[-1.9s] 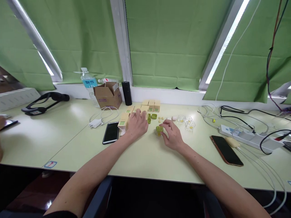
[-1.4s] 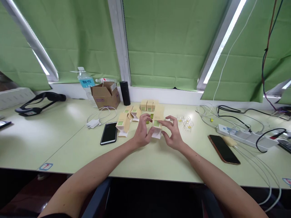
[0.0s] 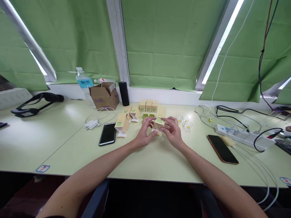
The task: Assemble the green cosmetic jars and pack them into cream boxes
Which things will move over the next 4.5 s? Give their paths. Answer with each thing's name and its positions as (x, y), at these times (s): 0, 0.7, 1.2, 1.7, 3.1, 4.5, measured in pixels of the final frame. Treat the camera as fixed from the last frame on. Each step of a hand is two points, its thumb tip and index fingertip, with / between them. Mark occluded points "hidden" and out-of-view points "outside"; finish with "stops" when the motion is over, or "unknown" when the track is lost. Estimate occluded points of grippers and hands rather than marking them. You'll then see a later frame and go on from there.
green square jar: hidden (157, 133) (157, 133) (157, 133) (159, 130) (165, 122)
small cream box: (159, 123) (157, 123) (158, 123) (158, 123) (148, 123) (154, 129)
left hand: (157, 131)/(157, 119) (155, 126)/(153, 122) (156, 130)/(154, 122) (156, 128)/(154, 124) (147, 127)/(146, 116) (151, 124)/(155, 122)
right hand: (162, 127)/(161, 119) (159, 132)/(159, 122) (159, 131)/(159, 122) (160, 129)/(158, 122) (160, 134)/(159, 125) (164, 126)/(165, 119)

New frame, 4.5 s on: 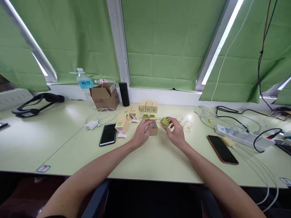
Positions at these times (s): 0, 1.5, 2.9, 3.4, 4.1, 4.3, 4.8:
green square jar: (165, 122) (157, 129) hidden hidden hidden hidden hidden
small cream box: (154, 129) (158, 134) stops
left hand: (151, 124)/(155, 123) (154, 131)/(158, 122) (157, 131)/(153, 121) (155, 131)/(155, 128) (155, 134)/(156, 132) (155, 134)/(155, 132) (156, 132)/(156, 135)
right hand: (164, 126)/(165, 119) (161, 129)/(158, 129) (159, 130)/(159, 123) (160, 131)/(159, 126) (161, 131)/(160, 133) (161, 132)/(159, 134) (161, 133)/(160, 137)

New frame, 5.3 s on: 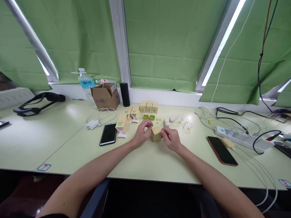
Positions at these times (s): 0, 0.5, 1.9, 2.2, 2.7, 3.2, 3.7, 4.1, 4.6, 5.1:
small cream box: (156, 134) (159, 131) (162, 115) (166, 108) (163, 109) (161, 106) stops
right hand: (162, 131)/(162, 136) (157, 136)/(158, 124) (162, 119)/(163, 111) (166, 110)/(168, 105) (163, 113)/(162, 111) (161, 109)/(162, 108) (156, 138)/(155, 138) (156, 137)/(155, 137) (152, 129)/(155, 127) (158, 136)/(157, 134)

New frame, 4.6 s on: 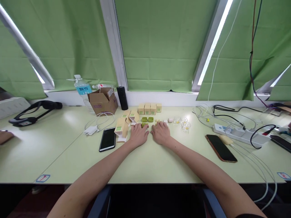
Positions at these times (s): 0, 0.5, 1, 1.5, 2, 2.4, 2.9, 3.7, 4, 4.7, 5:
green square jar: (144, 125) (145, 125) (147, 127) (151, 131) (154, 128) (155, 131) (155, 131) (157, 133) (156, 133) (155, 129) (157, 131)
small gold metal piece: (156, 124) (154, 129) (155, 129) (157, 132) (158, 128) (157, 129) (157, 130) hidden hidden (152, 130) (154, 131)
left hand: (147, 131)/(147, 128) (148, 131)/(148, 128) (148, 130)/(149, 133) (149, 135)/(150, 128) (152, 133)/(154, 124) (155, 134)/(157, 126) (154, 132)/(158, 126) (156, 134)/(160, 130) (156, 135)/(160, 131) (154, 129)/(156, 125) (156, 131)/(155, 126)
right hand: (152, 131)/(154, 128) (158, 137)/(157, 136) (155, 137)/(153, 132) (161, 134)/(158, 132) (160, 130)/(158, 130) (161, 130)/(157, 131) (160, 131)/(157, 132) (159, 132)/(156, 134) (158, 132)/(157, 136) (161, 132)/(157, 127) (158, 134)/(156, 127)

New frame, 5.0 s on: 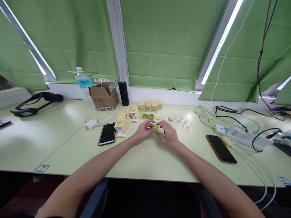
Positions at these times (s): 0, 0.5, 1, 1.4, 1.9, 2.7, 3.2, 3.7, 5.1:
green square jar: (157, 128) (156, 128) (157, 126) (157, 127) (156, 127) (157, 126) (152, 122) (150, 122) (155, 126)
small gold metal piece: (154, 128) (153, 128) (153, 127) hidden hidden hidden (152, 123) hidden (151, 126)
small pinkish-white cap: hidden hidden hidden hidden hidden hidden (166, 122) (166, 123) (160, 126)
left hand: (156, 128)/(155, 124) (156, 127)/(153, 130) (152, 125)/(151, 126) (155, 132)/(156, 122) (156, 130)/(157, 123) (155, 129)/(156, 123) (152, 126)/(150, 119) (152, 126)/(148, 120) (156, 131)/(156, 122)
right hand: (157, 132)/(156, 125) (157, 132)/(156, 125) (159, 130)/(158, 123) (159, 130)/(156, 122) (159, 129)/(156, 128) (159, 129)/(155, 129) (164, 125)/(163, 118) (168, 126)/(165, 122) (159, 125)/(158, 126)

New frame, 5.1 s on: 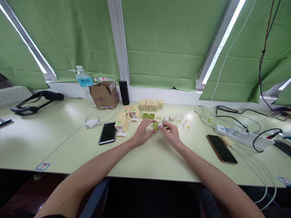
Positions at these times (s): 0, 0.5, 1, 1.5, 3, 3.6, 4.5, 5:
right hand: (159, 125)/(158, 126) (159, 125)/(158, 125) (155, 128)/(155, 126) (159, 131)/(155, 125) stops

